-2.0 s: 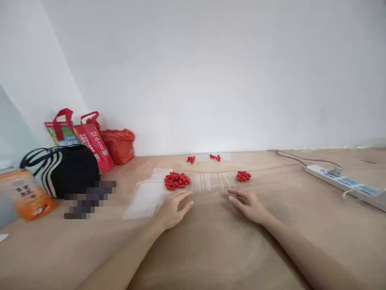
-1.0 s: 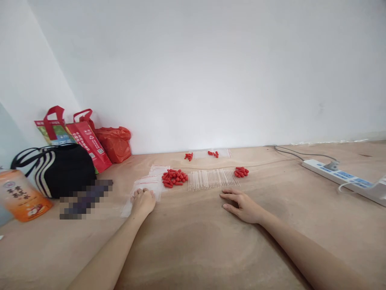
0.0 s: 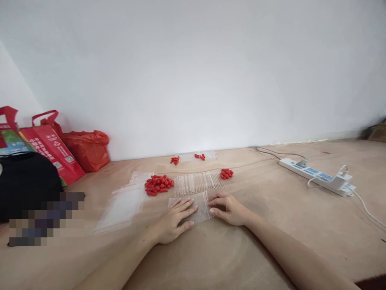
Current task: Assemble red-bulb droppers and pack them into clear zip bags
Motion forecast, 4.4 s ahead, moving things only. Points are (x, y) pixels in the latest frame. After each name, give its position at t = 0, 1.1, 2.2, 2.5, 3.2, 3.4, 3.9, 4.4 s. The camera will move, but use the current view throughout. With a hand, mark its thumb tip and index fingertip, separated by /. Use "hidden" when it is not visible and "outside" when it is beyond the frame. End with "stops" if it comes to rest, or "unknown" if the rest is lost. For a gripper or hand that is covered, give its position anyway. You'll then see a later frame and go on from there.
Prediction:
clear zip bag: (193, 209) (199, 210) (192, 212) (134, 196) (116, 203) stops
red rubber bulb: hidden hidden hidden hidden hidden hidden (167, 180) (186, 199)
left hand: (193, 224)/(199, 207) (186, 216)/(194, 209) (188, 212)/(187, 204) (132, 191)/(129, 194) (164, 178)/(162, 178) (167, 176)/(158, 179) (171, 176)/(169, 180) (187, 199)/(191, 201)
right hand: (211, 214)/(206, 209) (216, 190)/(213, 188) (217, 186)/(218, 189) (219, 187)/(219, 189) (219, 189)/(219, 191) (219, 187)/(219, 189) (209, 180)/(213, 182) (213, 175)/(213, 178)

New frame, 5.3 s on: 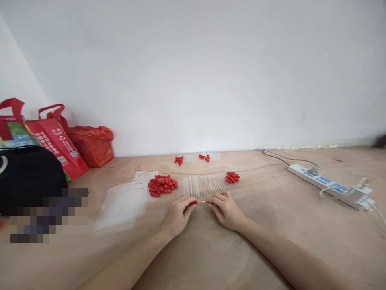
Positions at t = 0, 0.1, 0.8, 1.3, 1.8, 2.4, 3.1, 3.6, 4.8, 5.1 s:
red rubber bulb: (194, 203) (193, 203) (197, 210) (197, 213) (214, 189) (228, 169) (223, 176) stops
glass dropper tube: (203, 202) (203, 202) (205, 209) (205, 211) (201, 208) (235, 180) (228, 186) stops
red rubber bulb: hidden hidden hidden hidden hidden hidden hidden (237, 179) (216, 206) (216, 204)
left hand: (196, 204)/(200, 203) (196, 204)/(200, 203) (199, 211)/(200, 214) (201, 213)/(201, 218) (195, 208)/(199, 210) (191, 206)/(193, 193) (191, 208)/(193, 202) (191, 209)/(193, 204) (199, 178)/(196, 176) (202, 175)/(200, 176)
right hand: (212, 205)/(203, 202) (212, 206)/(203, 203) (213, 209)/(205, 210) (211, 211)/(210, 216) (207, 211)/(204, 210) (237, 179)/(235, 180) (235, 179)/(234, 177) (235, 180)/(235, 181) (217, 208)/(219, 206) (215, 207)/(213, 204)

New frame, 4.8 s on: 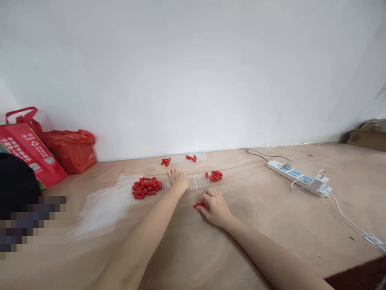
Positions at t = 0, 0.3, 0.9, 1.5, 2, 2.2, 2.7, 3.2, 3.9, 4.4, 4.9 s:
red rubber bulb: (198, 205) (198, 203) (192, 200) (189, 209) (190, 214) (189, 216) (191, 210) (195, 197) (207, 170) (208, 174) (208, 174)
glass dropper tube: hidden (186, 175) (176, 204) (180, 210) (180, 215) (179, 216) (181, 210) (181, 204) (210, 182) stops
left hand: (184, 179)/(182, 177) (186, 176)/(184, 177) (175, 205)/(179, 205) (179, 210)/(183, 210) (177, 214)/(185, 214) (178, 214)/(186, 214) (179, 212)/(184, 210) (176, 209)/(180, 210) (176, 212)/(178, 211) (175, 212)/(177, 212) (169, 202)/(168, 202)
right hand: (199, 206)/(201, 205) (198, 206)/(196, 203) (194, 203)/(190, 202) (188, 212)/(185, 213) (188, 217)/(187, 218) (187, 218)/(186, 219) (190, 213)/(189, 214) (189, 208)/(192, 202) (207, 177)/(209, 178) (217, 178)/(217, 178) (216, 178)/(213, 179)

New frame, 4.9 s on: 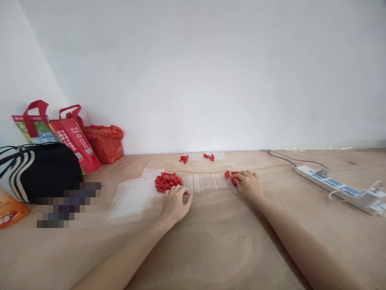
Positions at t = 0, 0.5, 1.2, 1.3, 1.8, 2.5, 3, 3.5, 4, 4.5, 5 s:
red rubber bulb: (236, 178) (218, 209) (223, 202) (225, 198) (210, 200) (211, 203) (211, 206) (210, 210) (212, 204) stops
glass dropper tube: hidden hidden (201, 178) (200, 185) (198, 200) (201, 203) (202, 206) stops
left hand: (189, 196)/(188, 197) (201, 180)/(198, 180) (201, 178)/(200, 179) (199, 186)/(198, 188) (193, 200)/(198, 200) (195, 204)/(202, 204) (195, 207)/(203, 206) (196, 210)/(204, 209) stops
right hand: (237, 178)/(233, 178) (222, 214)/(223, 211) (223, 204)/(220, 205) (223, 200)/(220, 199) (210, 203)/(204, 200) (208, 205)/(203, 205) (209, 209)/(205, 210) (206, 213)/(205, 213) (208, 208)/(205, 206) (209, 209)/(205, 209) (209, 207)/(209, 209)

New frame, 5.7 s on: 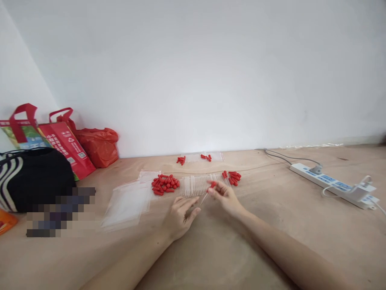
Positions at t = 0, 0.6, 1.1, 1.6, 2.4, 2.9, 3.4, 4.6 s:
red rubber bulb: (213, 184) (228, 169) stops
glass dropper tube: (204, 198) (229, 181) (230, 184) hidden hidden hidden hidden hidden
red rubber bulb: hidden hidden (239, 172) (221, 199) (217, 211) (205, 199) (207, 203) (208, 211)
glass dropper tube: hidden hidden hidden hidden (191, 177) (196, 200) (198, 204) (199, 211)
left hand: (198, 209)/(201, 201) (194, 208)/(196, 206) (193, 207)/(195, 208) (192, 180)/(189, 180) (193, 174)/(191, 176) (193, 202)/(196, 203) (194, 205)/(196, 206) (195, 211)/(200, 211)
right hand: (209, 188)/(207, 182) (225, 170)/(227, 168) (235, 172)/(235, 174) (227, 200)/(223, 199) (217, 213)/(214, 212) (207, 201)/(201, 199) (206, 207)/(200, 204) (204, 216)/(203, 215)

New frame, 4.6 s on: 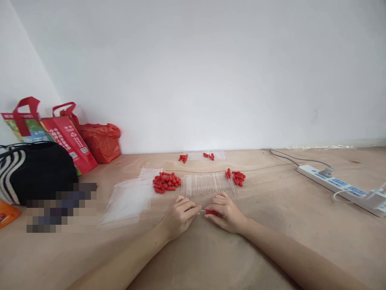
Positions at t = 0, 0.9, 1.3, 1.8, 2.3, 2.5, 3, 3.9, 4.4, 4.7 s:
red rubber bulb: (210, 212) (207, 211) (212, 205) (216, 206) (216, 207) (214, 194) (236, 162) (232, 171) stops
glass dropper tube: (201, 211) (201, 211) (202, 206) (204, 208) (204, 210) (203, 202) (238, 177) (235, 183) hidden hidden
red rubber bulb: hidden hidden hidden hidden hidden hidden hidden (242, 174) (229, 198) (225, 215)
left hand: (197, 211)/(202, 211) (199, 211)/(203, 211) (197, 207)/(200, 207) (199, 210)/(202, 211) (199, 211)/(203, 212) (199, 205)/(202, 210) (193, 205)/(195, 202) (193, 206)/(193, 210) (188, 183)/(186, 184) (192, 179)/(186, 181)
right hand: (206, 217)/(205, 215) (205, 214)/(204, 213) (209, 208)/(206, 204) (210, 209)/(208, 209) (209, 212)/(206, 214) (208, 205)/(207, 196) (233, 167)/(234, 165) (238, 176)/(240, 179) (233, 197)/(235, 201) (229, 217)/(231, 217)

